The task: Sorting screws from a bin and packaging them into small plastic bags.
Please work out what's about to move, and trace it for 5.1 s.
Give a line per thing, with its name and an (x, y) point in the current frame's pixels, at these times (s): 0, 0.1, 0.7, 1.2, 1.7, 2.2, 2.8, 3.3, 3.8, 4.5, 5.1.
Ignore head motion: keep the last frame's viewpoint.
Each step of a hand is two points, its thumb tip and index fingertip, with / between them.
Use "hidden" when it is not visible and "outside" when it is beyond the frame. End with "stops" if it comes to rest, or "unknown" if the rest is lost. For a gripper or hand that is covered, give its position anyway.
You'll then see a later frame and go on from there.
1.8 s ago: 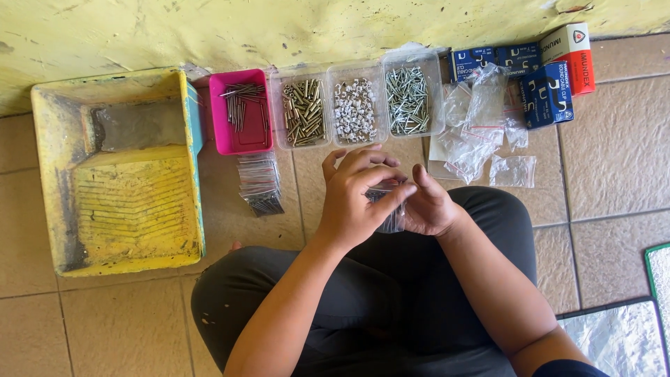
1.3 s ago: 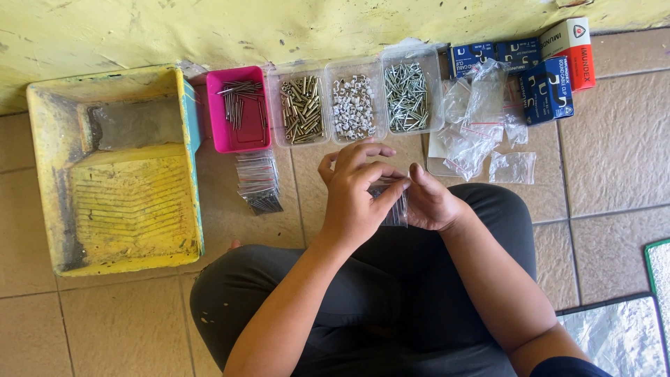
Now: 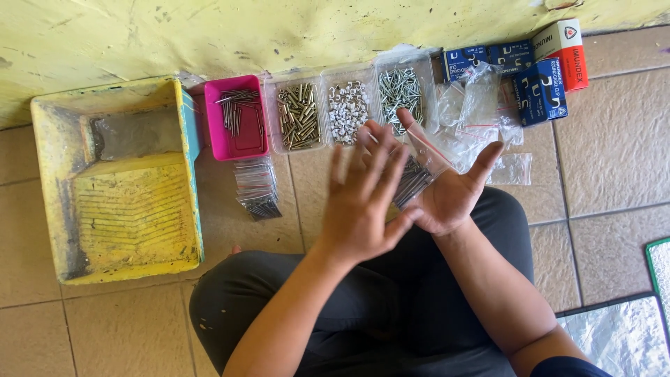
small clear zip bag of dark nails: (415, 175) (418, 173) (411, 163) (408, 164) (404, 167) (388, 196) (367, 209) (353, 206) (354, 202) (359, 203) (355, 221)
left hand: (420, 209)/(403, 145) (436, 217)/(406, 149) (453, 239)/(423, 175) (449, 232)/(415, 173) (456, 239)/(421, 177) (388, 181)/(384, 149) (316, 148)/(315, 135) (240, 122)/(242, 126) (235, 118)/(239, 123) (235, 126)/(236, 117) (298, 150)/(285, 125)
right hand: (503, 145)/(401, 112) (502, 148)/(396, 117) (494, 144)/(401, 116) (493, 148)/(398, 116) (490, 149)/(392, 120) (452, 153)/(361, 158) (401, 172)/(333, 178) (379, 170)/(320, 177) (378, 169)/(321, 174) (386, 168)/(327, 172) (384, 186)/(323, 186)

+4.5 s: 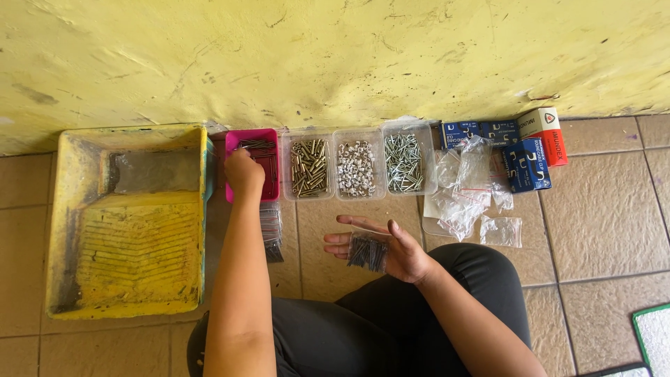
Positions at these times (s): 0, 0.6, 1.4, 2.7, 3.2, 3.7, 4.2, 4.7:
small clear zip bag of dark nails: (368, 249) (364, 267) (364, 265) (381, 260) (383, 262) (384, 263) (389, 266) (389, 266)
small bunch of metal nails: hidden (315, 203) (364, 228) hidden hidden hidden hidden hidden
left hand: (248, 164)/(249, 156) (318, 198)/(309, 175) (364, 226)/(361, 208) (379, 248)/(380, 240) (378, 259)/(374, 248) (377, 260)/(377, 250) (376, 256)/(379, 252) (374, 253)/(377, 247)
right hand: (397, 220)/(339, 218) (394, 236)/(334, 230) (396, 234)/(347, 238) (420, 223)/(363, 227) (422, 229)/(364, 219) (421, 232)/(370, 223) stops

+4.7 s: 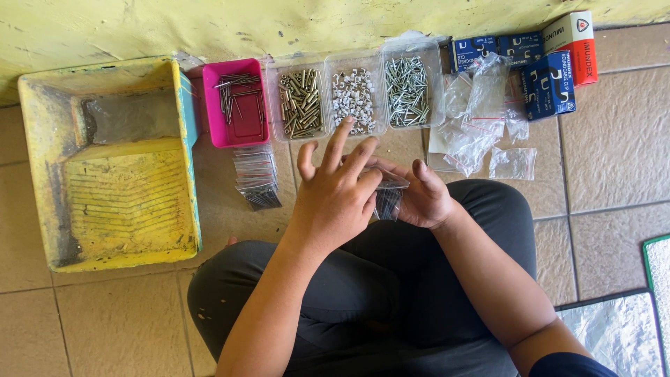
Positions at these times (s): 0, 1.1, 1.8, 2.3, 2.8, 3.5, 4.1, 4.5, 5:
small clear zip bag of dark nails: (387, 198) (379, 201) (376, 208) (381, 206) (382, 206) (373, 210) (365, 200) (353, 195) (353, 192)
left hand: (371, 185)/(374, 178) (373, 191)/(364, 172) (380, 190)/(370, 181) (388, 204)/(383, 192) (380, 214)/(383, 189) (377, 192)/(361, 188) (286, 116)/(288, 115) (252, 126)/(244, 123) (253, 134)/(249, 131)
right hand: (424, 160)/(364, 156) (421, 162)/(359, 167) (419, 161)/(356, 175) (420, 168)/(360, 173) (421, 162)/(361, 171) (415, 162)/(355, 177) (398, 162)/(335, 166) (382, 159)/(327, 162) (387, 154)/(327, 160)

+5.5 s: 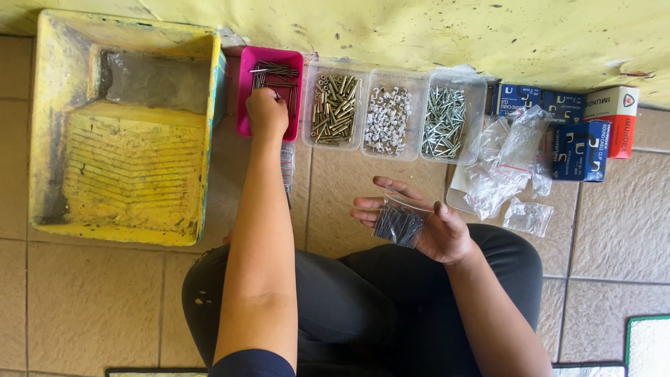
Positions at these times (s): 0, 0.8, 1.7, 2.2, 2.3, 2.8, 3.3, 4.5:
small clear zip bag of dark nails: (401, 221) (400, 216) (404, 220) (399, 234) (402, 237) (402, 237) (410, 239) (416, 239)
small bunch of metal nails: hidden hidden (287, 89) (419, 185) (424, 195) (434, 212) (433, 213) (441, 214)
left hand: (280, 103)/(276, 100) (283, 105)/(280, 104) (280, 87)/(281, 68) (416, 175)/(429, 168) (423, 190)/(432, 177) (436, 207)/(436, 198) (438, 210)/(440, 201) (443, 214)/(454, 204)
right hand: (447, 204)/(375, 177) (442, 205)/(376, 175) (442, 209)/(376, 180) (435, 210)/(378, 195) (439, 215)/(380, 204) (439, 216)/(397, 214) (444, 213)/(407, 219) (439, 215)/(413, 199)

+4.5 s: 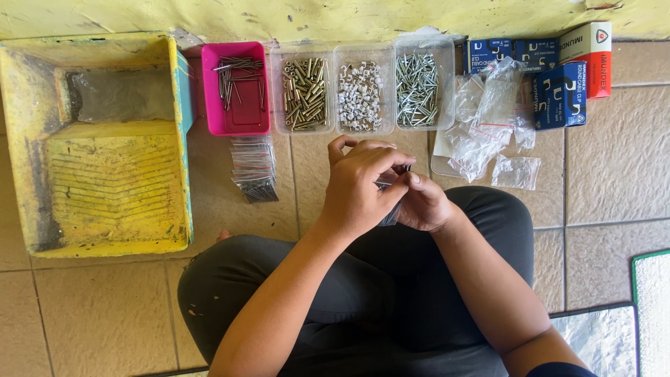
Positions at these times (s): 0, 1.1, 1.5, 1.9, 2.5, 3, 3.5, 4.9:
small clear zip bag of dark nails: (389, 205) (395, 206) (397, 206) (396, 207) (393, 206) (393, 206) (391, 205) (363, 207)
left hand: (407, 175)/(414, 162) (413, 183)/(413, 178) (416, 181)/(410, 177) (420, 181)/(408, 183) (404, 196)/(402, 187) (407, 195)/(403, 190) (404, 194)/(399, 187) (249, 110)/(246, 107)
right hand: (411, 179)/(384, 167) (426, 166)/(378, 168) (426, 165)/(378, 175) (425, 168)/(379, 176) (424, 175)/(384, 179) (426, 167)/(374, 162) (426, 170)/(373, 169) (386, 179)/(331, 173)

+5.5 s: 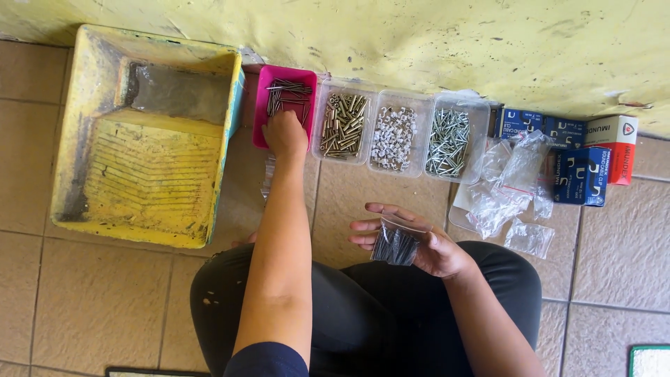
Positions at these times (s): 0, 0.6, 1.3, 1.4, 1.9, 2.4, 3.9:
small clear zip bag of dark nails: (398, 241) (404, 236) (410, 243) (411, 243) (412, 243) (412, 243) (408, 251)
small bunch of metal nails: hidden (307, 99) (408, 210) (410, 212) (408, 217) (409, 213) hidden
left hand: (293, 124)/(293, 123) (298, 109)/(296, 108) (388, 200)/(387, 206) (393, 201)/(388, 209) (395, 205)/(382, 216) (398, 201)/(384, 213) (400, 223)/(389, 229)
right hand: (437, 238)/(367, 206) (443, 221)/(376, 196) (449, 228)/(383, 204) (449, 227)/(383, 205) (450, 229)/(384, 207) (450, 230)/(383, 207) (434, 246)/(385, 216)

